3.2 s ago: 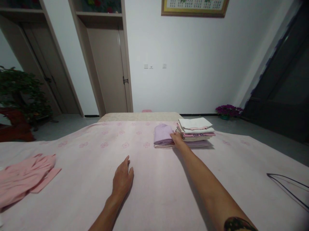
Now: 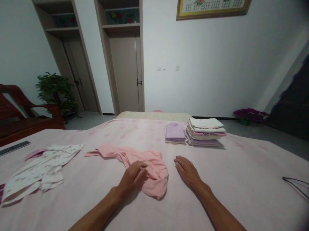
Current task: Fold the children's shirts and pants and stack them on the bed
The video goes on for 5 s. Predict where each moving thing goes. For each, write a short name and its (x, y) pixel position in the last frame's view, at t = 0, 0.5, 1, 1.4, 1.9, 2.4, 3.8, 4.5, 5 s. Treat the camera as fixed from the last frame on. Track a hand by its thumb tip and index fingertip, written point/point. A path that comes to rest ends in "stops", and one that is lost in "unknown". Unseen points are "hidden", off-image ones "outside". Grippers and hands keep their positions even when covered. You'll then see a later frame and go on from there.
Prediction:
pink children's pants: (145, 164) (143, 165) (143, 168) (176, 169) (175, 169) (174, 169) (178, 169) (176, 177) (176, 176)
left hand: (144, 170)/(146, 169) (135, 162)/(135, 165) (134, 163)/(136, 164) (133, 162)/(136, 161) (133, 161)/(134, 159) (122, 174)/(121, 177) (124, 171)/(120, 172) (122, 155)/(116, 160) (127, 142)/(125, 144)
right hand: (178, 164)/(174, 161) (162, 164)/(160, 162) (157, 169)/(156, 158) (210, 162)/(207, 155) (207, 163)/(204, 159) (210, 163)/(205, 162) (216, 174)/(210, 169) (214, 164)/(219, 170) (203, 150)/(206, 151)

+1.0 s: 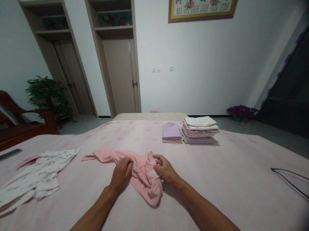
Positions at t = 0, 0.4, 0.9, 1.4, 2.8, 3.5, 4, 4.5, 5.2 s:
pink children's pants: (140, 168) (172, 168) (172, 168) (171, 167) (174, 167) (173, 175) (173, 174) (173, 175) (170, 175)
left hand: (131, 163)/(133, 165) (130, 163)/(133, 161) (130, 162)/(131, 160) (119, 176)/(118, 179) (122, 172)/(117, 174) (119, 157)/(113, 162) (123, 144)/(122, 146) (123, 144)/(122, 141) (149, 152)/(150, 147)
right hand: (153, 168)/(152, 157) (204, 158)/(201, 151) (201, 159)/(199, 156) (203, 159)/(200, 158) (209, 169)/(204, 165) (208, 160)/(213, 165) (198, 147)/(200, 148) (199, 147)/(202, 147) (184, 153)/(183, 148)

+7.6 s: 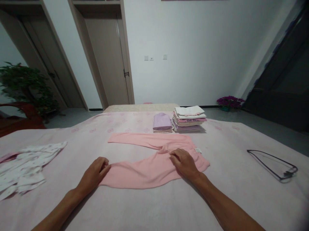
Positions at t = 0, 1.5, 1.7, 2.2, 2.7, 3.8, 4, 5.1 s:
left hand: (109, 165)/(107, 167) (149, 190)/(155, 170) (145, 179)/(152, 168) (141, 170)/(147, 168) (142, 175)/(148, 168) (142, 182)/(149, 166) (142, 184)/(148, 167) (121, 162)/(122, 152)
right hand: (173, 157)/(172, 158) (185, 151)/(187, 144) (185, 150)/(184, 144) (154, 186)/(157, 190) (155, 188)/(157, 192) (179, 153)/(181, 145) (180, 153)/(183, 144) (184, 151)/(186, 144)

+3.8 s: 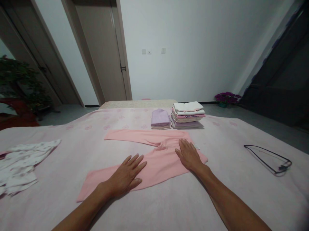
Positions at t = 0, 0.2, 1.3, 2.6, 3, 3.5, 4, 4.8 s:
left hand: (140, 179)/(147, 163) (140, 181)/(146, 164) (119, 160)/(119, 150) (114, 156)/(113, 148) (112, 154)/(111, 147) (109, 138)/(108, 137) (112, 134)/(111, 132) (115, 132)/(112, 134)
right hand: (178, 149)/(179, 141) (179, 149)/(181, 141) (183, 147)/(184, 140) (182, 147)/(184, 140) (182, 147)/(184, 140) (183, 146)/(183, 141) (187, 136)/(187, 134) (186, 136)/(187, 136)

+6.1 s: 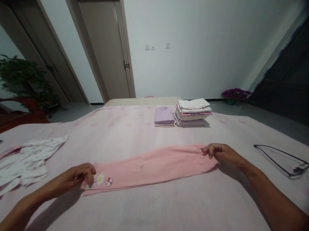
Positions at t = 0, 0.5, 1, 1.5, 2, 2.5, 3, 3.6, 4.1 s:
pink children's pants: (152, 167) (153, 166) (150, 146) (151, 148) (157, 149) (159, 149) stops
left hand: (90, 179)/(88, 184) (98, 173)/(91, 176) (103, 147)/(99, 146) (131, 137)/(132, 135) (158, 138)/(158, 136) (162, 139)/(157, 144) (165, 138)/(159, 140) (163, 132)/(163, 134) (161, 135)/(164, 132)
right hand: (209, 154)/(213, 155) (199, 149)/(203, 150) (196, 133)/(198, 133) (188, 138)/(185, 135) (186, 142)/(183, 140) stops

